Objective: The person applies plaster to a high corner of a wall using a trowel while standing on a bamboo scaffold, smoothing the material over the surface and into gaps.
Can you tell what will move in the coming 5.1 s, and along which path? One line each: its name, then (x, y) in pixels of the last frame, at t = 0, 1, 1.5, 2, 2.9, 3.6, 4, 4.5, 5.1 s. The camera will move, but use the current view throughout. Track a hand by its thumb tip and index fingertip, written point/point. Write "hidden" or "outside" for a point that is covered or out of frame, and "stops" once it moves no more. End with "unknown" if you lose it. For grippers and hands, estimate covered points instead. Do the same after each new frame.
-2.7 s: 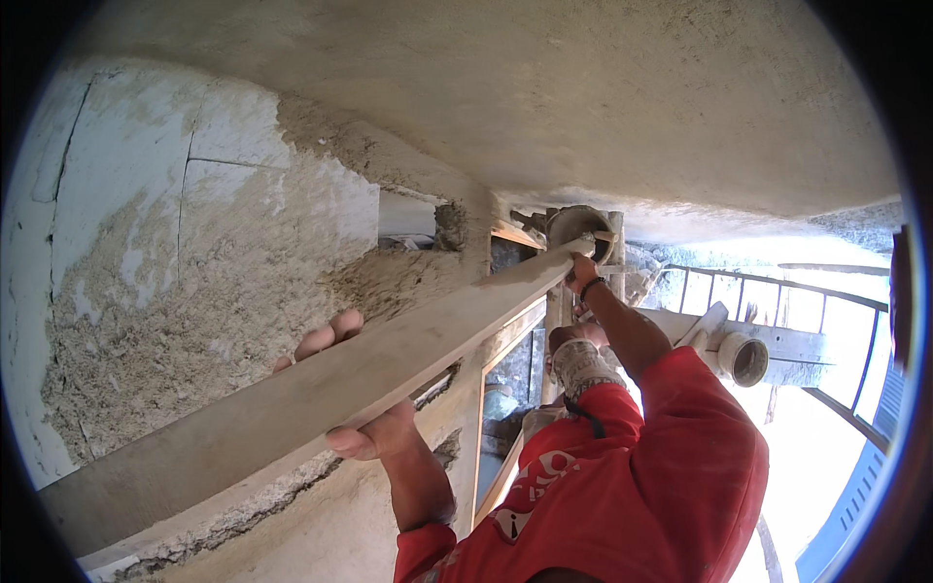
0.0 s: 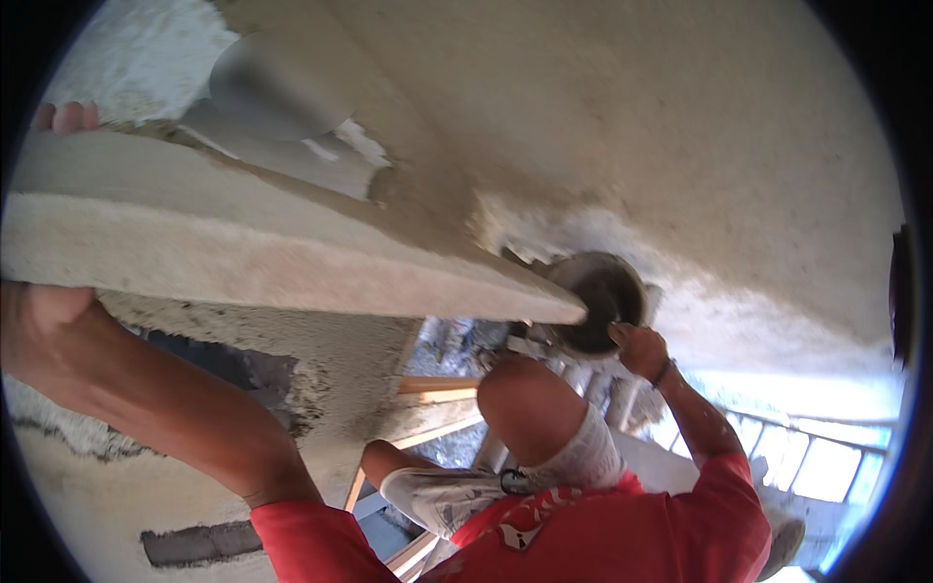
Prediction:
long wooden screed board: (189, 240) (347, 468) (383, 457) (407, 434) (368, 472) (402, 410) (405, 410) (405, 406) (409, 403)
right hand: (625, 348)/(616, 328) (507, 275)/(487, 285) (478, 283)/(468, 290) (481, 271)/(477, 277) (472, 256)/(480, 269) (468, 275)/(466, 278) (467, 274)/(466, 276) (465, 275)/(465, 277) (459, 275)/(463, 273)

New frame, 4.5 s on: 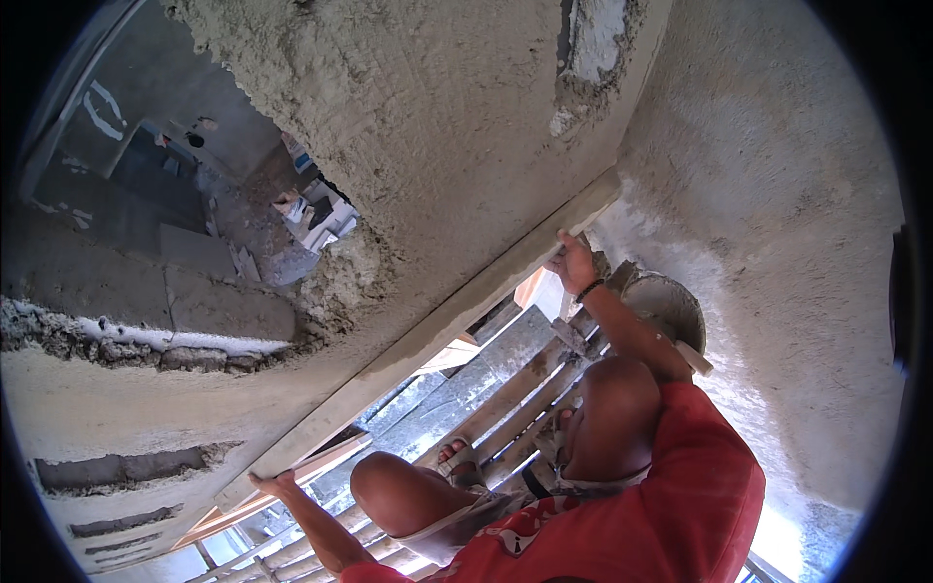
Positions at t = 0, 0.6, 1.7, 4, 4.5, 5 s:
long wooden screed board: (423, 340) (429, 338) (418, 338) (380, 370) (402, 365) (384, 359)
left hand: (247, 475)/(252, 459) (246, 475)/(250, 462) (242, 477)/(247, 463) (231, 485)/(232, 473) (230, 484)/(234, 486) (220, 489)/(211, 497)
right hand: (561, 233)/(554, 234) (562, 231)/(560, 230) (556, 229)/(553, 231) (563, 218)/(554, 219) (570, 224)/(560, 226) (577, 197)/(564, 199)

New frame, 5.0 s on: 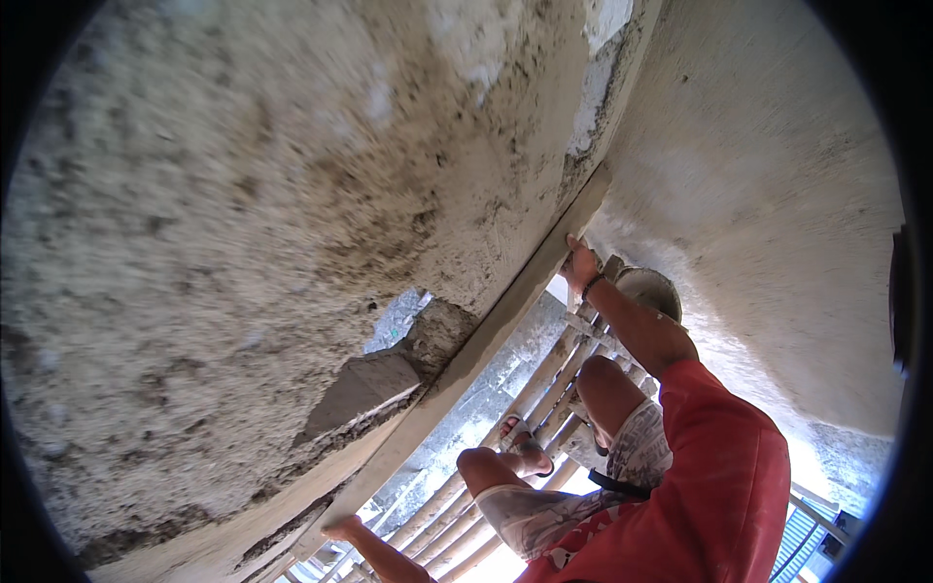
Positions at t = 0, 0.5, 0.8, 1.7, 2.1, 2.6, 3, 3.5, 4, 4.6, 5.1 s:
long wooden screed board: (459, 375) (445, 384) (441, 378) (441, 389) (425, 409) (420, 411) (408, 419) (391, 422) (369, 430) (317, 435) (267, 431)
left hand: (337, 507)/(327, 518) (305, 530)/(311, 534) (298, 534)/(303, 538) (289, 542)/(298, 537) (280, 555)/(285, 541) (271, 562)/(276, 544) (264, 569)/(273, 554) (241, 581)/(252, 566) (229, 578)/(242, 571) outside/(223, 582) outside/(214, 580)
right hand: (569, 236)/(560, 236) (577, 211)/(571, 206) (578, 201)/(572, 196) (583, 199)/(577, 200) (594, 181)/(580, 185) (601, 172)/(587, 174) (603, 160)/(588, 164) (614, 131)/(597, 135) (614, 105)/(601, 112) (635, 26)/(626, 35) outside

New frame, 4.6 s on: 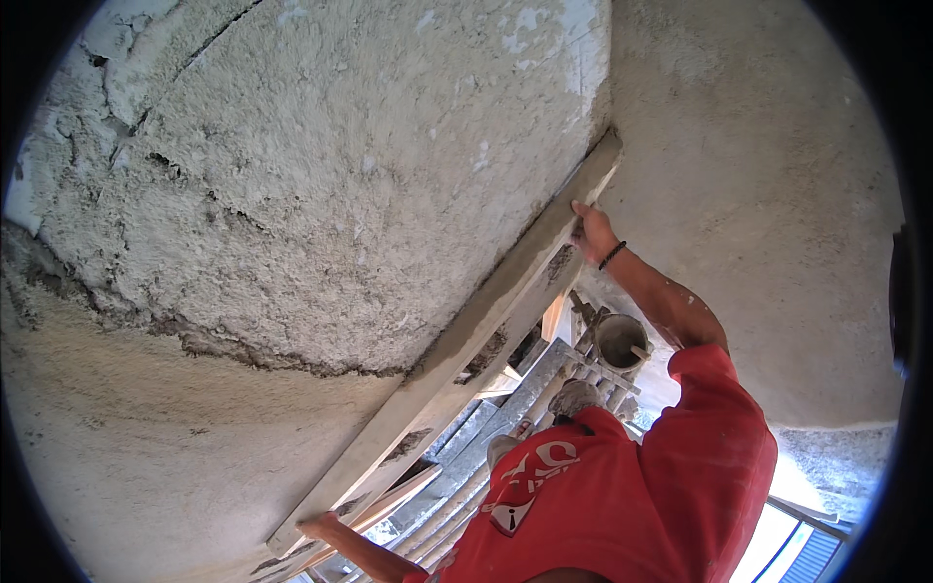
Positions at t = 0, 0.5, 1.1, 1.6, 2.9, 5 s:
long wooden screed board: (445, 361) (442, 345) (498, 438) (498, 463) (480, 317) hidden
left hand: (304, 514)/(304, 513) (295, 516)/(300, 509) (294, 566)/(297, 554) outside (632, 373)/(615, 246) unknown
right hand: (573, 204)/(573, 202) (579, 172)/(581, 166) (619, 298)/(613, 297) (626, 323)/(618, 326) (641, 336)/(630, 341) (648, 361)/(652, 347)

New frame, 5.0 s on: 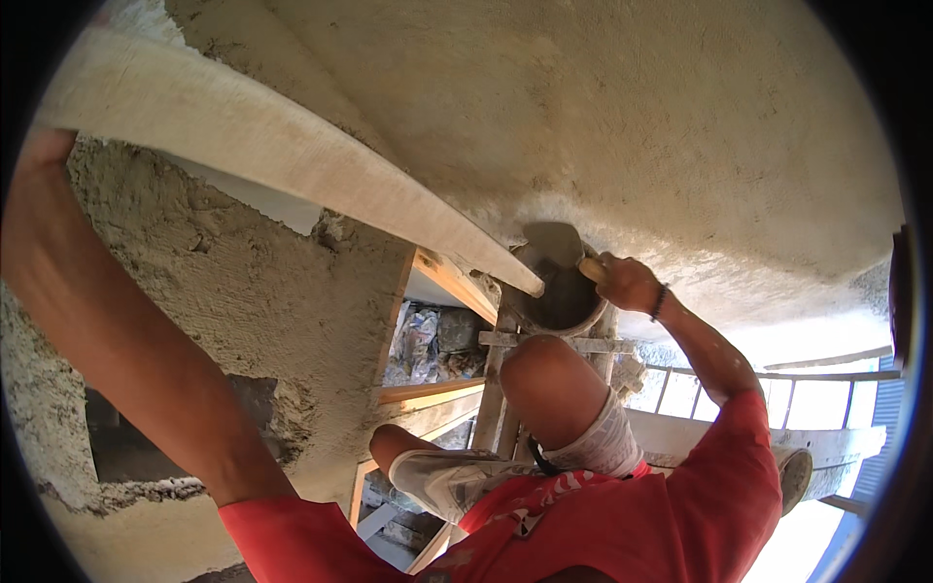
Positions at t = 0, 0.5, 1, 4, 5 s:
wooden-handled trowel: (571, 255) (549, 224) (587, 260) (534, 270) (511, 276)
right hand: (616, 291)/(610, 262) (607, 293)/(580, 226) (611, 288)/(600, 267) (570, 281)/(556, 271) (562, 274)/(544, 264)

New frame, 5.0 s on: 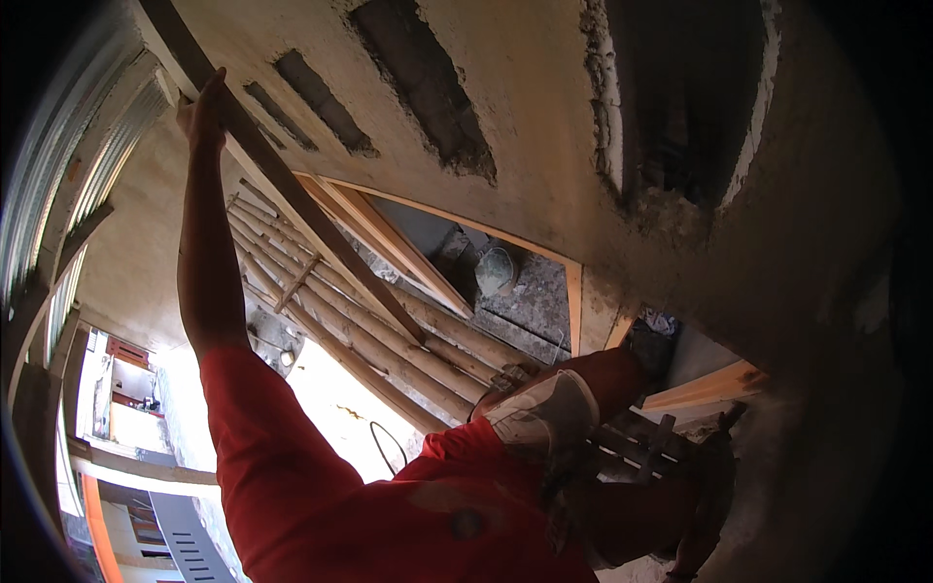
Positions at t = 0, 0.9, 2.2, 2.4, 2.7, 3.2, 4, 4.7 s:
long wooden screed board: (251, 141) (267, 89) hidden hidden hidden hidden hidden hidden
dark mortar bucket: (694, 506) (694, 506) (692, 511) (683, 511) (691, 496) (688, 509) (684, 520) (679, 526)
wooden-handled trowel: (714, 466) (694, 525) (684, 534) (663, 544) (666, 536) stops
left hand: (224, 70)/(211, 77) (275, 59)/(243, 64) (683, 466)/(677, 454) (677, 454)/(676, 451) (673, 445)/(670, 444) (663, 480)/(666, 479) (658, 501)/(674, 495) (654, 509)/(680, 498)
right hand: (697, 520)/(712, 505) (671, 541)/(693, 535) (671, 545)/(677, 545) (649, 564)/(659, 566) outside outside outside outside

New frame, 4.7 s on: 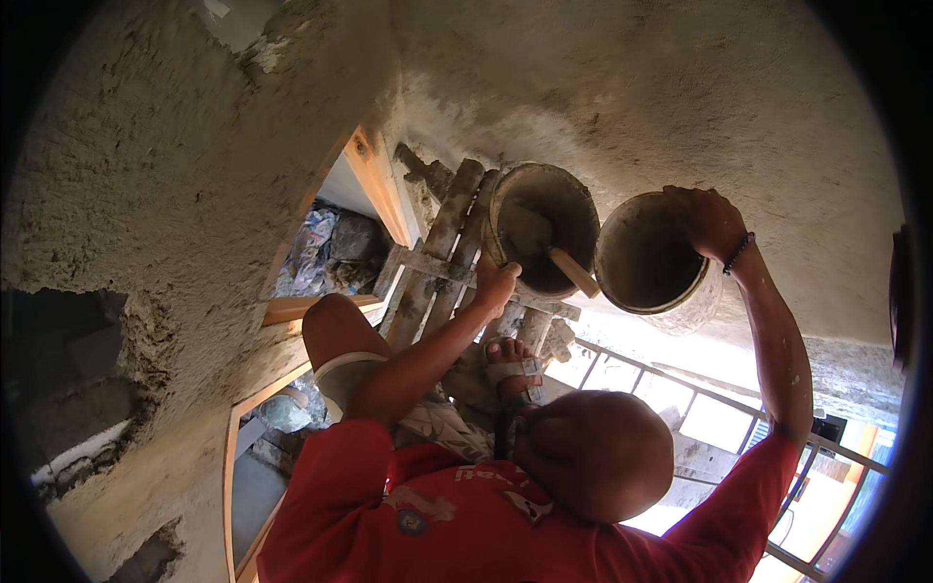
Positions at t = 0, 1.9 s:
small white bucket: (657, 259) (683, 483)
left hand: (517, 267)/(504, 232) (481, 260)/(480, 242)
right hand: (692, 221)/(671, 191) (674, 509)/(670, 515)

